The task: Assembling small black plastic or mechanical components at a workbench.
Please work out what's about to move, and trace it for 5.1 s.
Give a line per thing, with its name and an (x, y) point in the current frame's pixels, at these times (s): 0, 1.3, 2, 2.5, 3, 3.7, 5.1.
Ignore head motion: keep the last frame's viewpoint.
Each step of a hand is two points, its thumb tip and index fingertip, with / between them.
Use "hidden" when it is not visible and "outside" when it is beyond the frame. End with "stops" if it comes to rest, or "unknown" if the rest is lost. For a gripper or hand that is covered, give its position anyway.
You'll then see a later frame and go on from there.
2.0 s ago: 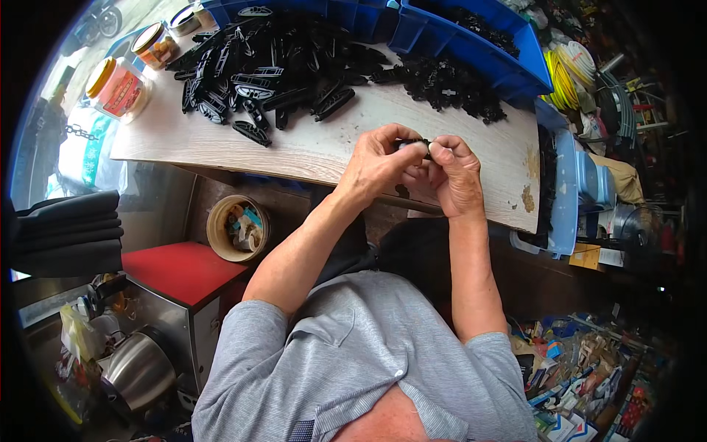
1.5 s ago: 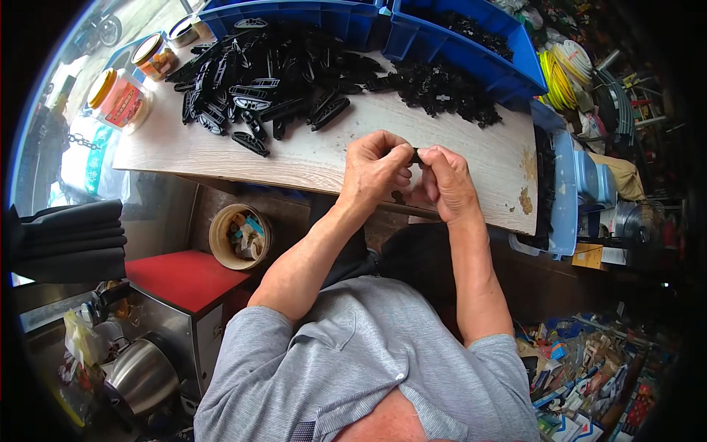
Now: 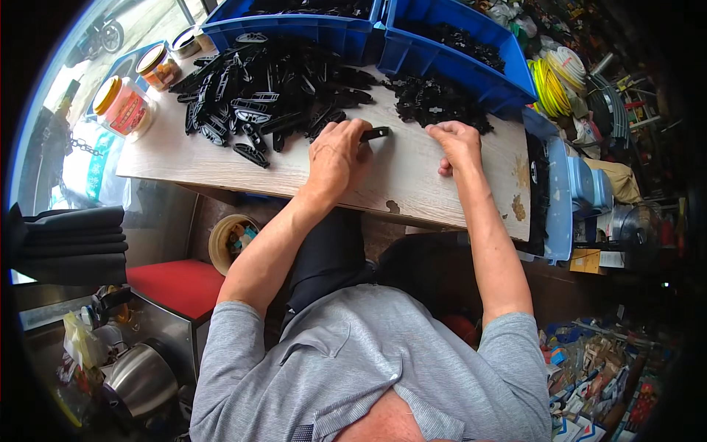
black oval hair clip: (371, 135) (373, 134) (388, 141) (416, 165) (423, 164) (427, 167) hidden
left hand: (361, 148)/(367, 129) (421, 150)/(421, 154) (385, 164)/(382, 151) (421, 170)/(417, 160) (425, 158)/(425, 160) (420, 159)/(419, 163) (433, 165)/(432, 170)
right hand: (430, 127)/(434, 132) (437, 155)/(433, 154) (439, 156)/(438, 156) (442, 158)/(440, 153) (439, 162)/(439, 156) (435, 157)/(441, 177) (442, 163)/(440, 160)

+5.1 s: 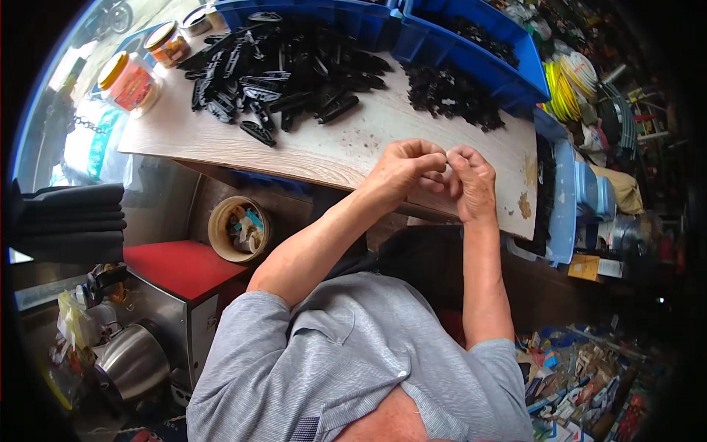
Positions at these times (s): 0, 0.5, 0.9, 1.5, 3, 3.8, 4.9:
black oval hair clip: (339, 108) (339, 108) (349, 106) (365, 127) (432, 160) (439, 162) hidden
left hand: (445, 155)/(443, 160) (438, 155)/(439, 159) (346, 127)/(350, 107) (362, 128)/(361, 120) (446, 169)/(443, 156) (435, 151)/(435, 157) (422, 126)/(426, 119)
right hand: (453, 154)/(451, 151) (451, 156)/(449, 153) (456, 156)/(453, 158) (459, 156)/(456, 157) (455, 159)/(456, 152) (447, 152)/(445, 169) (476, 139)/(476, 146)

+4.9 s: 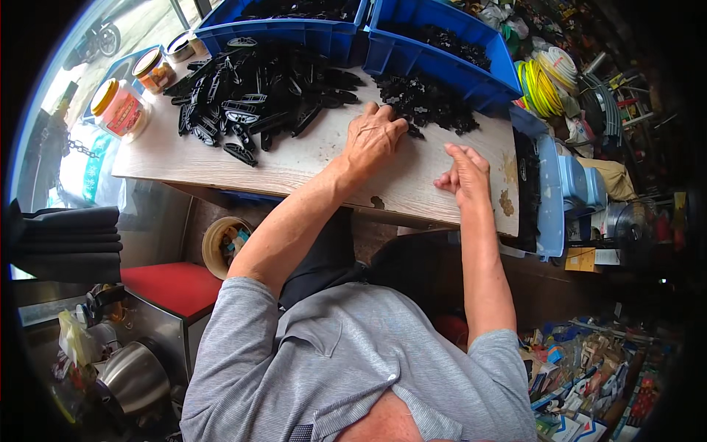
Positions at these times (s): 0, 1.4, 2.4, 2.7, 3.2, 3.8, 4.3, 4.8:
black oval hair clip: (306, 119) (306, 119) (306, 119) (306, 119) (318, 127) (333, 144) (392, 162) (401, 162)
small dark spring piece: hidden hidden (416, 143) (417, 146) (418, 146) (418, 147) (404, 156) hidden
left hand: (397, 135)/(400, 128) (419, 137)/(416, 142) (410, 137)/(410, 143) (383, 137)/(370, 127) (342, 145)/(325, 137) (327, 151)/(324, 136) (406, 169)/(402, 160) (394, 153)/(395, 158)
right hand: (449, 143)/(451, 149) (420, 142)/(418, 146) (415, 148)/(418, 143) (423, 149)/(425, 147) (426, 148)/(427, 147) (428, 149)/(427, 149) (415, 153)/(415, 148) (413, 154)/(411, 152)

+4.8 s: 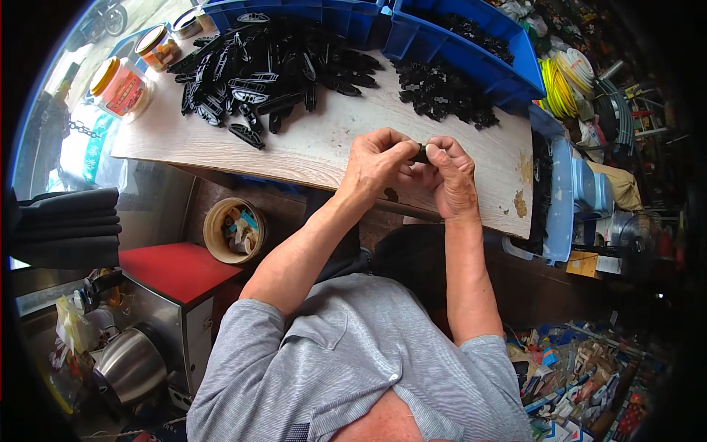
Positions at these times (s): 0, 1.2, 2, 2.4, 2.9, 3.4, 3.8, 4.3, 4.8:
black oval hair clip: (344, 87) (344, 87) (344, 87) (344, 87) (380, 92) (395, 106) (378, 108) (425, 149) (433, 151)
left hand: (412, 143)/(412, 149) (428, 122)/(432, 115) (429, 134)/(432, 142) (408, 130)/(407, 122) (367, 111)/(378, 94) (380, 119)/(392, 101) (372, 119)/(370, 105) (435, 158)/(432, 149) (427, 142)/(426, 148)
right hand: (432, 146)/(430, 144) (490, 144)/(486, 147) (456, 139)/(447, 137) (449, 146)/(446, 147) (451, 143)/(449, 145) (455, 142)/(452, 145) (456, 141)/(452, 143) (447, 147)/(449, 142) (446, 143)/(444, 145)

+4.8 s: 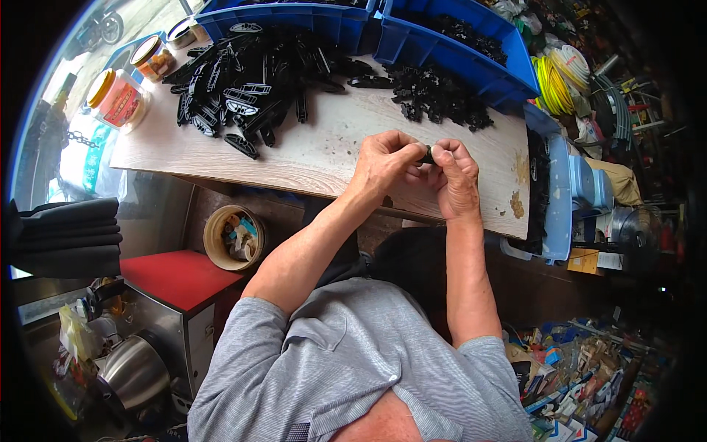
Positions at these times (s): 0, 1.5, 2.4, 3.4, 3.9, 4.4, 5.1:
black oval hair clip: (370, 82) (370, 82) (370, 82) (371, 113) (419, 153) (425, 152) (452, 148)
small dark spring piece: hidden (414, 155) (424, 154) (432, 149) (431, 148) hidden hidden
left hand: (420, 146)/(419, 152) (404, 148)/(415, 139) (420, 150)/(419, 152) (358, 125)/(358, 112) (426, 159)/(425, 147) (421, 144)/(421, 150) (405, 113)/(399, 107)
right hand: (439, 147)/(437, 148) (482, 153)/(478, 157) (431, 154)/(430, 150) (444, 147)/(441, 147) (443, 150)/(442, 146) (438, 146)/(436, 148) (473, 149)/(469, 176)

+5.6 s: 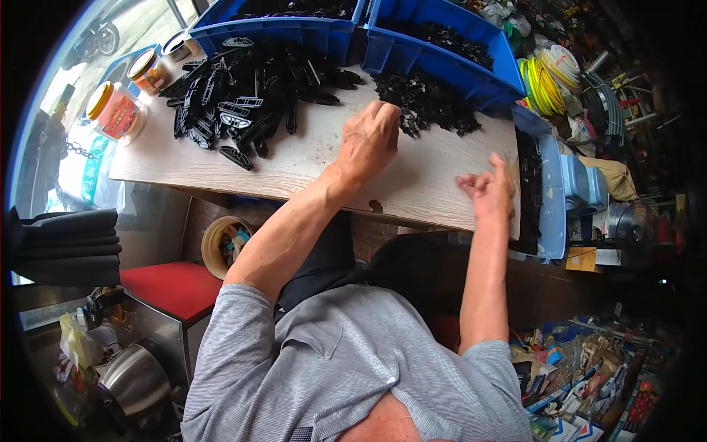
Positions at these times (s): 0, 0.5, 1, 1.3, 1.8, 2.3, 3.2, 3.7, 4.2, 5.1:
black oval hair clip: hidden hidden hidden hidden hidden (372, 112) (412, 158) (418, 158) (411, 157) hidden
left hand: (391, 124)/(395, 116) (410, 154)/(414, 144) (405, 142)/(407, 148) (391, 127)/(392, 117) (364, 100)/(364, 97) (360, 110)/(353, 106) (426, 164)/(422, 153) (414, 150)/(416, 156) (417, 163)/(418, 151) (420, 153)/(423, 159)
right hand: (499, 154)/(490, 160) (427, 146)/(423, 147) (417, 154)/(419, 146) (424, 153)/(425, 152) (427, 151)/(427, 152) (430, 152)/(429, 154) (433, 156)/(436, 149) (430, 151)/(426, 151) (429, 149)/(428, 147) (434, 157)/(435, 152)

